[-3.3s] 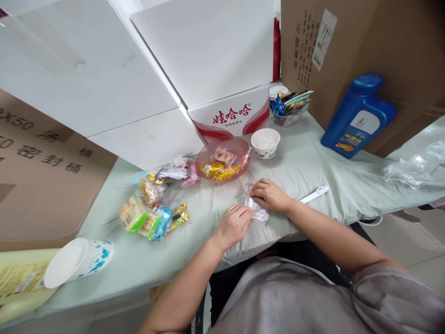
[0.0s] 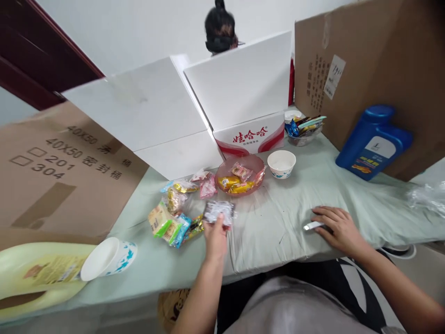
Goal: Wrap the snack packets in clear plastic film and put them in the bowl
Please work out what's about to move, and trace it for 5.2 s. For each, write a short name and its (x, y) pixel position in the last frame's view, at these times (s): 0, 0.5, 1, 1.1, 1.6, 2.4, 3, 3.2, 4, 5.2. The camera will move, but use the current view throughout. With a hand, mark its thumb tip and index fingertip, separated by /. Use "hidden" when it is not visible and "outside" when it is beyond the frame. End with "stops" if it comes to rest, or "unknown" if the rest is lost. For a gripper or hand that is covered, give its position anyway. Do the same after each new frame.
clear plastic film sheet: (218, 212) (256, 226) (257, 228) (259, 228) (256, 229) (249, 226) (262, 224) (256, 228) (255, 237) (265, 240)
dark brown snack packet: (218, 212) (256, 226) (257, 227) (259, 228) (257, 225) (260, 227) (264, 224) (266, 225) (270, 225) (270, 225)
white utility knife: (316, 225) (279, 225) (310, 213) (320, 215) stops
left hand: (220, 212)/(215, 210) (251, 234)/(247, 223) (249, 232)/(250, 230) (245, 230)/(247, 230) (252, 233)/(253, 233) (239, 234)/(236, 229) (249, 229)/(251, 227) (253, 241)/(258, 238) (265, 260)/(275, 260) (239, 224)/(243, 221)
right hand: (315, 226)/(312, 220) (276, 228)/(270, 219) (305, 215)/(302, 209) (299, 219)/(295, 213) (266, 235)/(260, 226) (272, 238)/(268, 223) (300, 216)/(295, 215) (286, 233)/(278, 223) (284, 237)/(276, 230) (289, 249)/(284, 204)

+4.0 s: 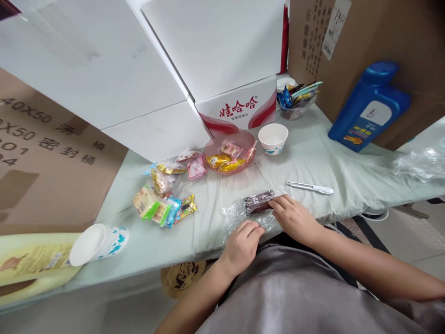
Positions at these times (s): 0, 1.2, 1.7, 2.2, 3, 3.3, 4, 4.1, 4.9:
clear plastic film sheet: (247, 212) (257, 215) (259, 212) (254, 209) (254, 206) (250, 208) (259, 208) (259, 208) (258, 204)
dark brown snack packet: (259, 202) (259, 202) (254, 195) (225, 147) (236, 138) stops
left hand: (257, 232)/(266, 231) (230, 202)/(234, 199) (258, 205)/(257, 186) (219, 152)/(208, 146) (241, 192)/(238, 189) (215, 181)/(215, 180) (236, 208)/(235, 195) (243, 210)/(239, 194) (243, 214)/(241, 195)
right hand: (275, 211)/(267, 205) (280, 221)/(275, 180) (280, 220)/(274, 184) (281, 220)/(276, 185) (280, 220)/(276, 184) (279, 220)/(277, 184) (285, 189)/(285, 174) (281, 185)/(285, 178) (296, 172)/(294, 167)

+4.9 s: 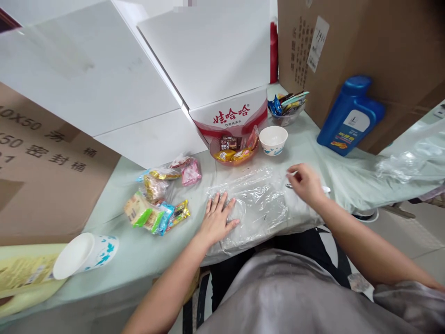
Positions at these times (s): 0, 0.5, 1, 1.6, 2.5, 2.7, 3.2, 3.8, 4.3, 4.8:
clear plastic film sheet: (252, 208) (248, 207) (250, 206) (251, 203) (248, 203) (248, 202) (257, 199) (251, 207) (254, 217) (257, 212)
left hand: (237, 219)/(235, 199) (210, 222)/(213, 214) (223, 238)/(226, 240) (218, 219)/(219, 221) (218, 197)/(218, 200) (216, 196)/(212, 199) (242, 211)/(244, 197) (229, 239)/(230, 223) (220, 229)/(223, 228) (223, 208)/(221, 210)
right hand: (287, 176)/(285, 171) (271, 216)/(265, 197) (282, 229)/(277, 230) (285, 203)/(285, 210) (272, 181)/(276, 183) (273, 181)/(277, 183) (280, 174)/(282, 172) (286, 230)/(278, 211) (295, 213)/(288, 211) (288, 203)/(287, 198)

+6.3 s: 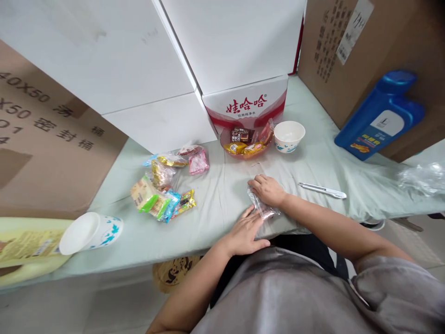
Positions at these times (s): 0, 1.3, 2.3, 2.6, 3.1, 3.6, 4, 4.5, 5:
clear plastic film sheet: (262, 206) (265, 197) (257, 186) (257, 182) (282, 129) hidden hidden hidden hidden
pink snack packet: (198, 162) (198, 162) (198, 162) (198, 162) (198, 162) (198, 162) (198, 162) (203, 160) (263, 190)
clear plastic film sheet: (198, 162) (198, 162) (198, 162) (198, 162) (198, 162) (198, 162) (198, 162) (203, 161) (263, 190)
left hand: (270, 244)/(274, 213) (259, 214)/(267, 212) (247, 181)/(247, 183) (253, 184)/(253, 180) (272, 123)/(269, 122) (295, 132)/(295, 132) (263, 144)/(261, 136) (210, 168)/(205, 163) (256, 199)/(263, 185)
right hand: (252, 190)/(250, 186) (259, 180)/(260, 175) (263, 188)/(263, 188) (263, 187)/(262, 185) (266, 175)/(263, 176) (266, 176)/(264, 177) (266, 176)/(265, 178) (266, 176)/(265, 177) (269, 170)/(266, 170)

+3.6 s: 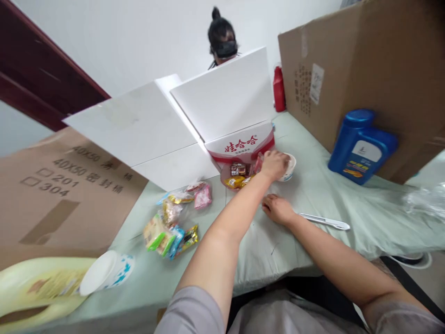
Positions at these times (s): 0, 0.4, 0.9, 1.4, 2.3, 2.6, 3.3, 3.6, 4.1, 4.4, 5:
pink snack packet: (202, 196) (202, 196) (206, 196) (261, 222) (254, 225) (257, 221) (256, 221) (253, 223) (253, 223) (253, 223) (260, 230)
clear plastic film sheet: (202, 196) (202, 196) (206, 195) (261, 222) (255, 224) (256, 221) (251, 220) (249, 219) (247, 219) (256, 229) (257, 220)
left hand: (285, 163)/(287, 162) (255, 178)/(253, 171) (212, 202)/(208, 197) (254, 233)/(259, 218) (245, 224)/(246, 224) (233, 219)/(231, 220) (233, 215)/(233, 211) (222, 210)/(221, 212) stops
right hand: (264, 206)/(263, 207) (264, 207)/(264, 209) (264, 206)/(263, 207) (266, 200)/(264, 200) (266, 223)/(262, 218) (286, 215)/(285, 211) (273, 221)/(270, 205) (276, 253)/(271, 256) (275, 225)/(270, 225) (280, 290)/(268, 276) (275, 239)/(255, 218)

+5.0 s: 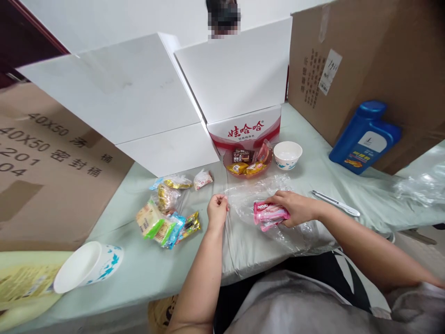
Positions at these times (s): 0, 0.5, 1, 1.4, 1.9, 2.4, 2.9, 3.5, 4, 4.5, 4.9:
pink snack packet: (270, 214) (250, 162) (253, 161) stops
clear plastic film sheet: (263, 206) (275, 210) (266, 208) (269, 205) (267, 210) (266, 209) (268, 209) (277, 215) (280, 220) (276, 220) (284, 221)
left hand: (228, 195)/(225, 199) (229, 196)/(226, 198) (260, 238)/(259, 229) (246, 208)/(241, 210) (239, 204)/(237, 204) (240, 201)/(238, 199) (259, 225)/(258, 209) (254, 233)/(256, 225) (244, 211)/(242, 212) (241, 211)/(240, 208) (265, 226)/(268, 218)
right hand: (284, 223)/(264, 203) (254, 168)/(249, 151) (293, 220)/(286, 217) (305, 228)/(300, 228) (301, 204)/(300, 194) (289, 210)/(289, 200) (297, 249)/(288, 216) (316, 237)/(309, 239) (323, 218)/(319, 222) (315, 214)/(316, 210) (319, 219)/(320, 219)

